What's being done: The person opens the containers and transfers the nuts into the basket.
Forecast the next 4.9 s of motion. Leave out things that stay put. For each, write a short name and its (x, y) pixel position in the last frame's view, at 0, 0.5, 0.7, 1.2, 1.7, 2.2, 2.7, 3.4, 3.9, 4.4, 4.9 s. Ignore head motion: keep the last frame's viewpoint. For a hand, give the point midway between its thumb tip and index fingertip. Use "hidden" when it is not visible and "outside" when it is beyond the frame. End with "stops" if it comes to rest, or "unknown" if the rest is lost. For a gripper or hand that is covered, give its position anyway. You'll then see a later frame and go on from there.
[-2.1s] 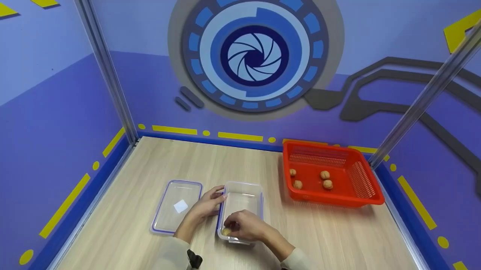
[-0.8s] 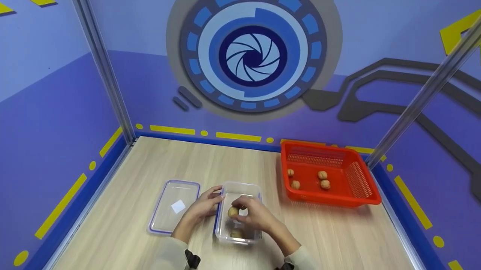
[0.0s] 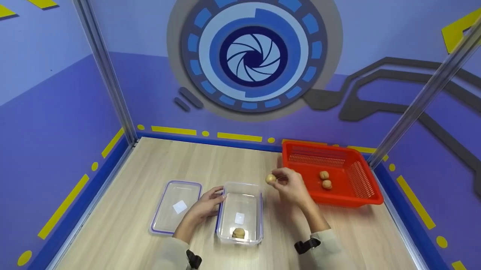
walnut: (271, 179) (288, 171) (293, 171) (295, 173) (296, 173) hidden hidden (306, 185) stops
right hand: (273, 180) (291, 172) (296, 172) (298, 173) (299, 174) (299, 174) (296, 173) (265, 188) (247, 211) (241, 229) (241, 233)

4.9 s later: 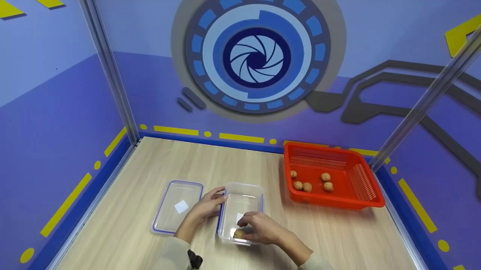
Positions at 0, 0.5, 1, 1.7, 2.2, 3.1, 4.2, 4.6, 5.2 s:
walnut: (239, 234) (239, 234) (239, 231) (241, 220) (256, 198) (281, 179) (297, 174) (297, 174) hidden
right hand: (242, 234) (242, 235) (241, 233) (244, 223) (259, 200) (286, 182) (300, 176) stops

